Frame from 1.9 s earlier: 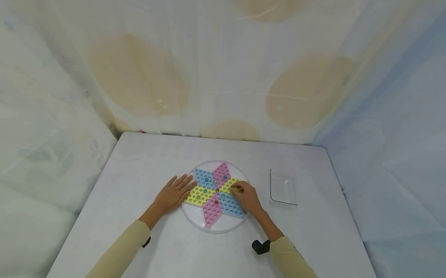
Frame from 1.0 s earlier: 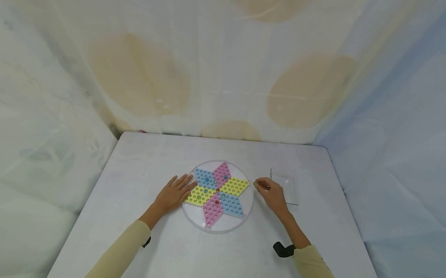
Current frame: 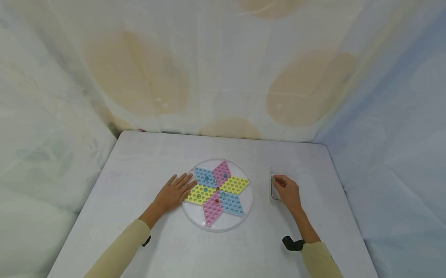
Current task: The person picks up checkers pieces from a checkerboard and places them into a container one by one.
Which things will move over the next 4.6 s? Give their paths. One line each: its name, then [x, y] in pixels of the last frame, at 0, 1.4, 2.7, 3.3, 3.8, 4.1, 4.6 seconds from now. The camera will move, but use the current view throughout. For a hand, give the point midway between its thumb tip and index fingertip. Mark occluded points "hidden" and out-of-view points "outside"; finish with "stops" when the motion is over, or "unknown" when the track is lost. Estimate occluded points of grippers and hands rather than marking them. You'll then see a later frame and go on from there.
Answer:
green glass marble: [273, 181] [274, 190] [274, 194] stops
right hand: [276, 180] [277, 189] [277, 192] [279, 183] [264, 186] [256, 189] [243, 191]

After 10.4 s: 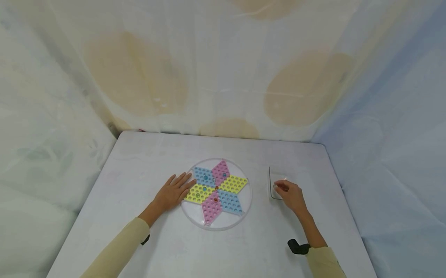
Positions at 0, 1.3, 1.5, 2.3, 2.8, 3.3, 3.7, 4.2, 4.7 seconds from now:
green glass marble: [275, 186] [273, 191] [273, 190] [272, 191] [272, 191] [272, 191] [276, 193] [282, 196] [289, 199]
right hand: [279, 186] [277, 190] [276, 191] [276, 192] [276, 192] [277, 191] [277, 185] [265, 185] [254, 189]

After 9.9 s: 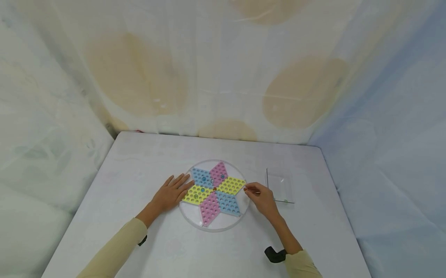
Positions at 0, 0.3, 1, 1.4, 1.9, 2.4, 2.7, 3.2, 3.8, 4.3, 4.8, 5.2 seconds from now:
red glass marble: [245, 189] [252, 188] [270, 185] [273, 188] [271, 191] [271, 191] [271, 191] [273, 197] stops
right hand: [249, 190] [256, 190] [274, 186] [277, 188] [275, 191] [275, 192] [274, 192] [275, 192] [270, 183] [256, 180] [244, 180] [238, 179]

